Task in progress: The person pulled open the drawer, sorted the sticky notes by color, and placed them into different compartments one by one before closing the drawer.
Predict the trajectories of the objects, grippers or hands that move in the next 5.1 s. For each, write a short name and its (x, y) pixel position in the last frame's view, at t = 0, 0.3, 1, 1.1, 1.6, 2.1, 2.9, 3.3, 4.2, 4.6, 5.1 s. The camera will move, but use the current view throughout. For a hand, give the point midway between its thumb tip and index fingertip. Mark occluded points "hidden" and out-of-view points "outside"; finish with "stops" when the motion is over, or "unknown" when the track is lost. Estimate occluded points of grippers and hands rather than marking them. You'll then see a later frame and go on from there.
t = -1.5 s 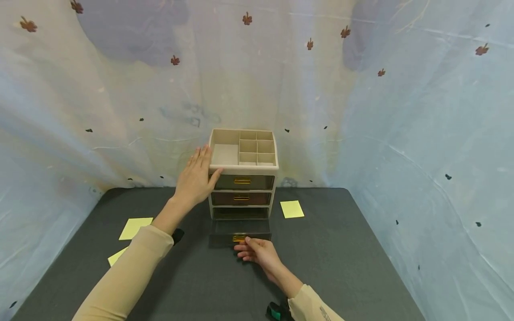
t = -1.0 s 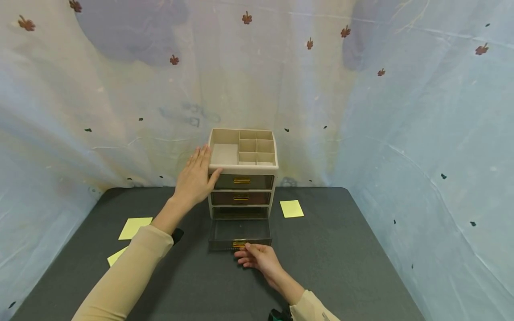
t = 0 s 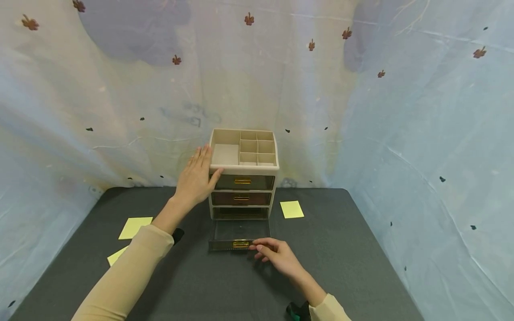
right hand: (250, 246) (259, 231) (285, 199) (287, 198) (290, 200) (291, 203) (291, 208) (292, 211) (297, 207) (298, 207) (291, 207)

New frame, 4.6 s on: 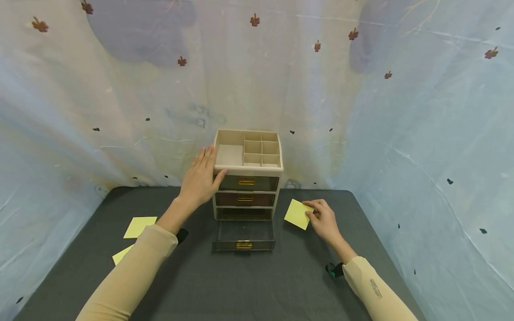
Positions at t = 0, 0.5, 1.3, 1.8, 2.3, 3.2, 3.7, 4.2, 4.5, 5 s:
yellow sticky note pad: (299, 214) (291, 214) (267, 217) (249, 226) (234, 234) (229, 232) stops
right hand: (302, 209) (295, 209) (267, 212) (248, 220) (233, 230) (228, 228) (229, 228) (230, 229) (230, 227) (238, 209)

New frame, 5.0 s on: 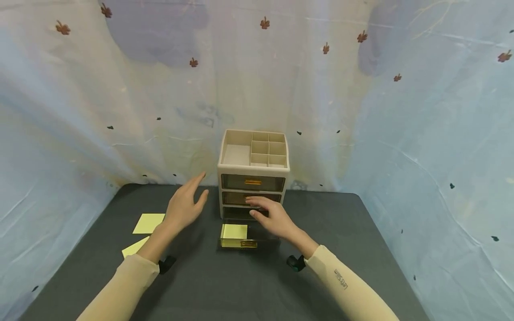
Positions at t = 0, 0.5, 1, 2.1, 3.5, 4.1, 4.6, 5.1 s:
yellow sticky note pad: (134, 250) (134, 250) (134, 250) (140, 249) (137, 249) (142, 246) (152, 234) (170, 221)
left hand: (202, 182) (173, 202) (151, 223) (137, 250) (134, 244) (137, 237) (147, 226) (165, 214)
right hand: (244, 208) (271, 181) (283, 165) stops

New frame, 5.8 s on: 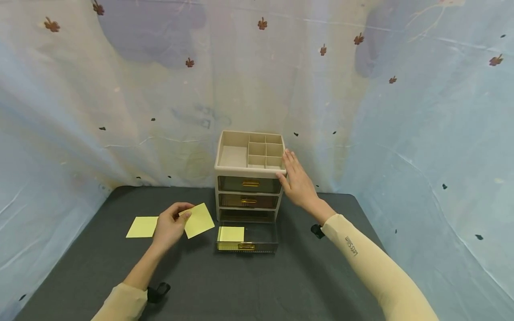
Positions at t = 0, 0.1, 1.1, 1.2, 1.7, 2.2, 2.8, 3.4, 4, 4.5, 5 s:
yellow sticky note pad: (197, 220) (201, 220) (232, 220) (235, 222) (247, 226) (253, 230) (259, 232) stops
left hand: (187, 210) (193, 210) (226, 210) (229, 211) (242, 216) (251, 221) (257, 225) (258, 228) stops

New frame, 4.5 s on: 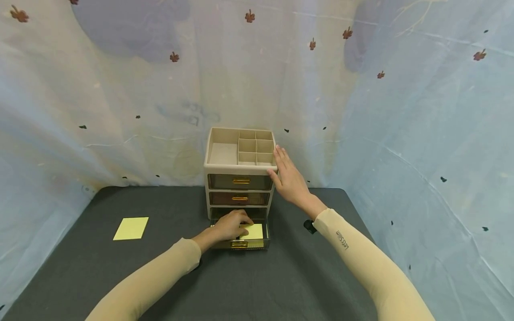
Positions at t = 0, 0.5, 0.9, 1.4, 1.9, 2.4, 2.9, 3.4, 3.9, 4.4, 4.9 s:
left hand: (248, 230) (249, 228) (250, 224) (246, 216) (228, 207) (205, 204) (181, 204) (156, 206) (136, 209) (126, 215) (123, 218)

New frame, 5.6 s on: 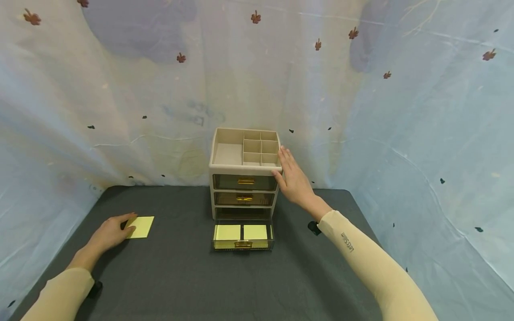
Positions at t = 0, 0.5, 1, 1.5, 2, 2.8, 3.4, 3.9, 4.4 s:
yellow sticky note pad: (138, 227) (137, 228) (135, 229) (134, 233) (139, 233) (160, 224) (179, 216) (195, 212) (207, 212)
left hand: (131, 221) (130, 222) (130, 224) (127, 224) (132, 222) (150, 214) (169, 205) (185, 201) (197, 201)

